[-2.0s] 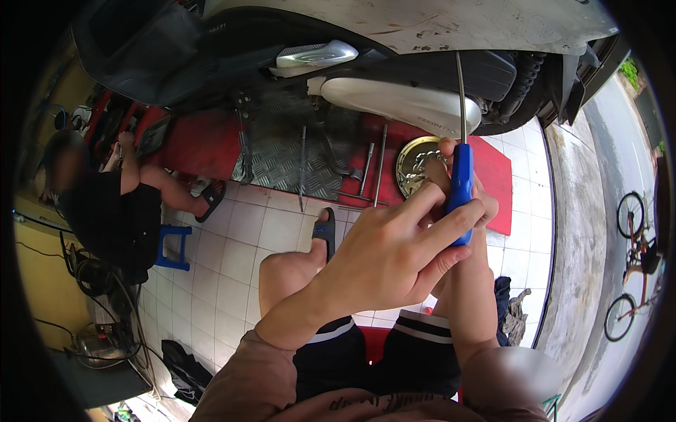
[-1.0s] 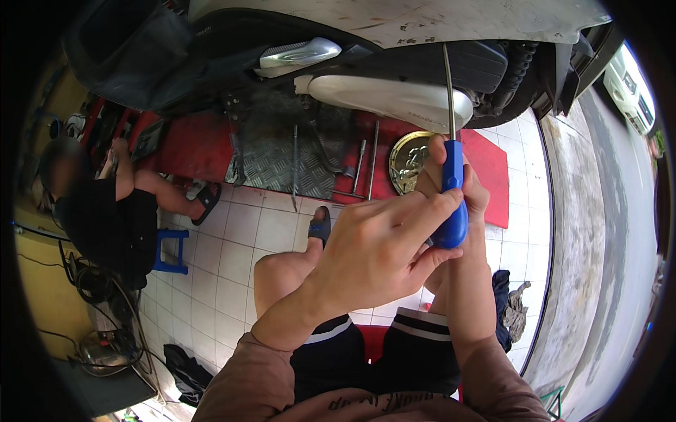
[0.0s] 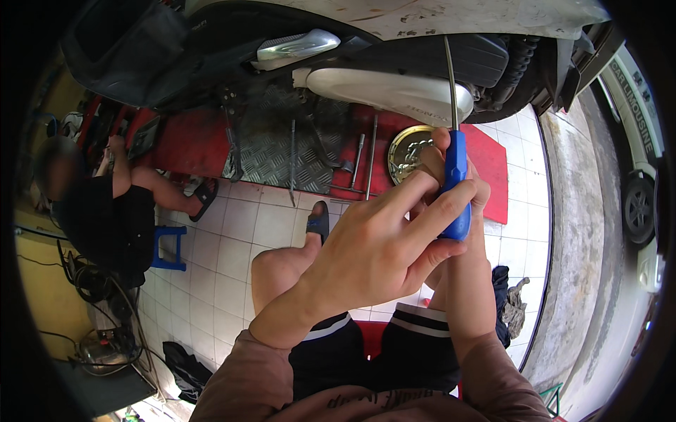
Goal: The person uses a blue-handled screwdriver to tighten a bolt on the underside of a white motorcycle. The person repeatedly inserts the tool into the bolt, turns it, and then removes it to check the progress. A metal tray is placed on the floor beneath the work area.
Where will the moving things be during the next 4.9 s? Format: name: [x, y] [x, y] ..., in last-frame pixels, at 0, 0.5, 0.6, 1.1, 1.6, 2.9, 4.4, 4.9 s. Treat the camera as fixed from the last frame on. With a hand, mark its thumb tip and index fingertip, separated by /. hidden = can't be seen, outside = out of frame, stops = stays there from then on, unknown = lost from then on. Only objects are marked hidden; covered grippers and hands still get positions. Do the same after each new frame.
blue-handled screwdriver: [456, 138] [454, 143] [456, 143] [452, 145] [451, 143] [454, 144] [502, 193] [488, 159]
left hand: [454, 253]/[471, 186] [442, 253]/[465, 197] [445, 252]/[466, 197] [445, 248]/[459, 188] [448, 244]/[456, 184] [451, 241]/[439, 198] [372, 185]/[364, 184] [390, 188]/[384, 183]
right hand: [487, 167]/[437, 146] [501, 160]/[443, 162] [496, 155]/[444, 154] [484, 146]/[431, 144] [477, 148]/[434, 139] [478, 162]/[438, 135] [501, 207]/[492, 199] [483, 164]/[479, 157]

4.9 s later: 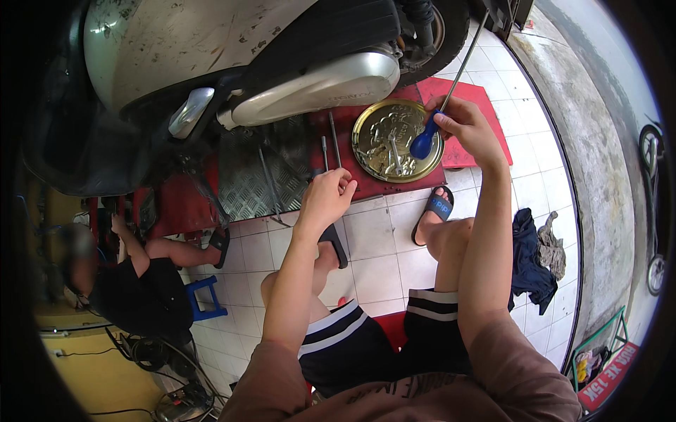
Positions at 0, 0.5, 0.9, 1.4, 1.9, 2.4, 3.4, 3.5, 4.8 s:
blue-handled screwdriver: [438, 113] [435, 145] [420, 151] [404, 152] [412, 152] [439, 148] [445, 154] [444, 154] [408, 144]
left hand: [354, 183]/[349, 179] [359, 205]/[351, 196] [360, 192]/[351, 184] [362, 191]/[353, 189] [325, 208]/[318, 199] [352, 192]/[345, 188] [377, 172]/[377, 168] [377, 172]/[377, 168] [314, 136]/[314, 130]
right hand: [434, 121]/[427, 114] [439, 168]/[440, 167] [438, 170]/[427, 164] [417, 160]/[410, 160] [413, 157]/[419, 158] [443, 157]/[443, 154] [457, 163]/[453, 161] [457, 163]/[453, 162] [423, 151]/[413, 142]

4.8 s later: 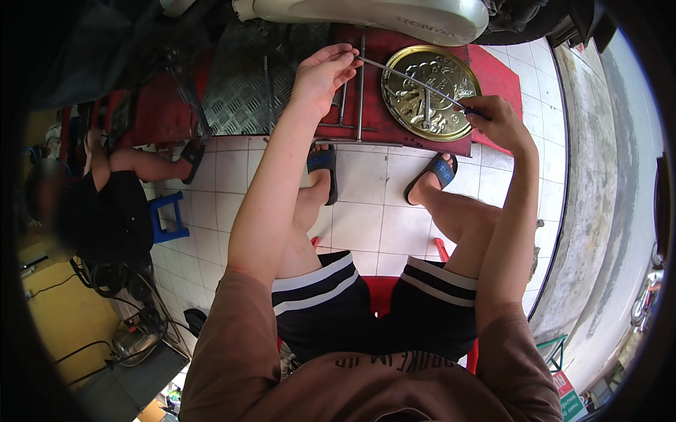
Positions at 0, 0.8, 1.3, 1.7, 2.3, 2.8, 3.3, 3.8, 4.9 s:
blue-handled screwdriver: [454, 102] [387, 124] [350, 160] [328, 156] [354, 124] [384, 102] [388, 98] [325, 107] [272, 100]
left hand: [350, 54]/[351, 47] [297, 41]/[292, 39] [309, 31]/[295, 22] [294, 22]/[280, 9] [364, 1]/outside [373, 7]/outside [368, 4]/outside outside [277, 176]/[268, 164]
right hand: [469, 117]/[460, 102] [388, 133]/[391, 146] [342, 173]/[340, 177] [323, 165]/[331, 174] [351, 127]/[355, 136] [376, 107]/[383, 120] [376, 105]/[385, 112] [334, 103]/[333, 130] [270, 127]/[260, 126]

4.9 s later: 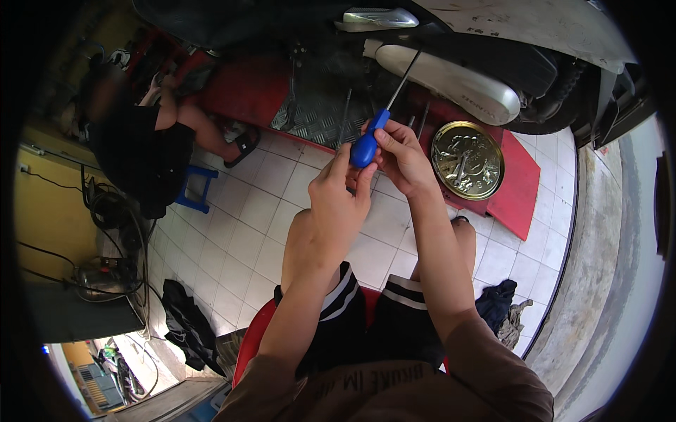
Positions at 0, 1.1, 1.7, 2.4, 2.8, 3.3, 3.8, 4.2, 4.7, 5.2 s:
left hand: [372, 158]/[365, 151] [388, 163]/[377, 142] [394, 164]/[384, 139] [392, 168]/[380, 137] [382, 165]/[384, 143] [388, 163]/[369, 130] [397, 168]/[389, 156] [367, 144]/[389, 167] [389, 162]/[368, 142] [364, 138]/[399, 170]
right hand: [376, 129]/[365, 127] [392, 120]/[381, 124] [401, 117]/[384, 122] [412, 118]/[394, 113] [413, 119]/[396, 114] [408, 111]/[394, 120] [415, 112]/[398, 121] [412, 111]/[394, 106] [405, 115]/[392, 115] [406, 115]/[390, 107]

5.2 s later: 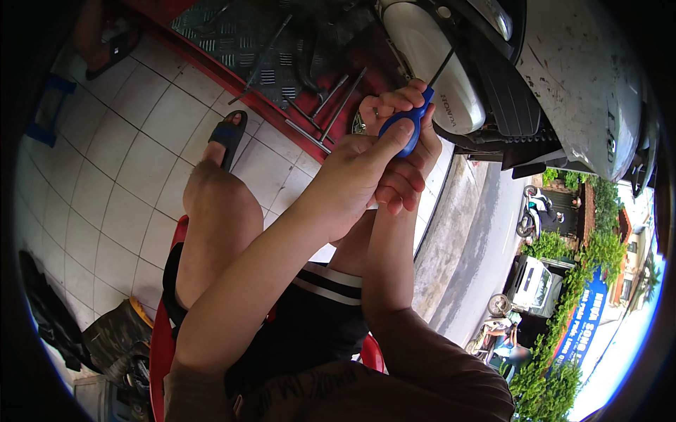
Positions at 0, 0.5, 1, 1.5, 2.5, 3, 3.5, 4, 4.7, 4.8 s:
blue-handled screwdriver: [427, 94] [422, 88] [437, 95] [428, 106] [431, 102] [429, 98] [437, 107] [433, 96] stops
left hand: [400, 111]/[413, 167] [392, 144]/[382, 111] [384, 109]/[428, 145] [419, 163]/[388, 159] [417, 162]/[394, 151] [412, 125]/[417, 172] [430, 158]/[411, 176] [421, 134]/[416, 175] [393, 124]/[417, 169] [408, 129]/[417, 173]
right hand: [444, 108]/[423, 84] [435, 105]/[406, 94] [447, 121]/[427, 94] [444, 115]/[408, 102] [447, 115]/[416, 101] [439, 110]/[412, 97] [449, 114]/[422, 114] [445, 109]/[410, 108] [446, 113]/[424, 100] [444, 110]/[420, 93]

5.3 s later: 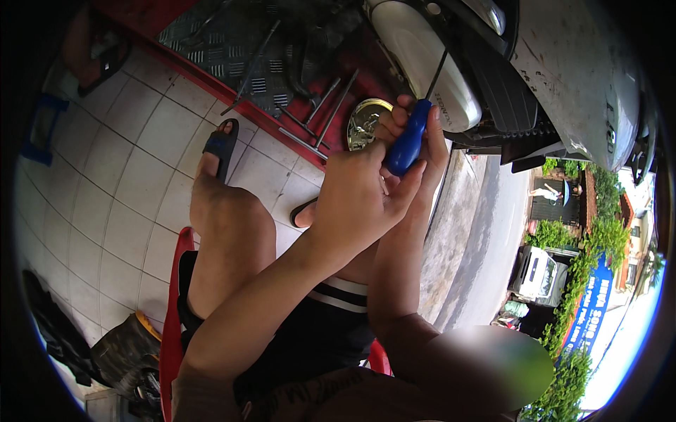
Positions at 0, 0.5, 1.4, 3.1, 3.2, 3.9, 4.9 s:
blue-handled screwdriver: [424, 105] [339, 137] [416, 181] [423, 175] [423, 175] [431, 168] [527, 227]
small metal screw: hidden hidden hidden [373, 97] [374, 96] [382, 85] [536, 120]
left hand: [421, 167]/[393, 169] [328, 208]/[305, 198] [359, 135]/[361, 133] [372, 94]/[378, 94] [373, 93]/[380, 93] [380, 79]/[383, 78] [530, 128]/[526, 128]
right hand: [442, 107]/[400, 97] [335, 146]/[330, 144] [417, 192]/[419, 186] [430, 196]/[434, 180] [430, 196]/[434, 179] [444, 190]/[446, 176] [510, 251]/[530, 229]

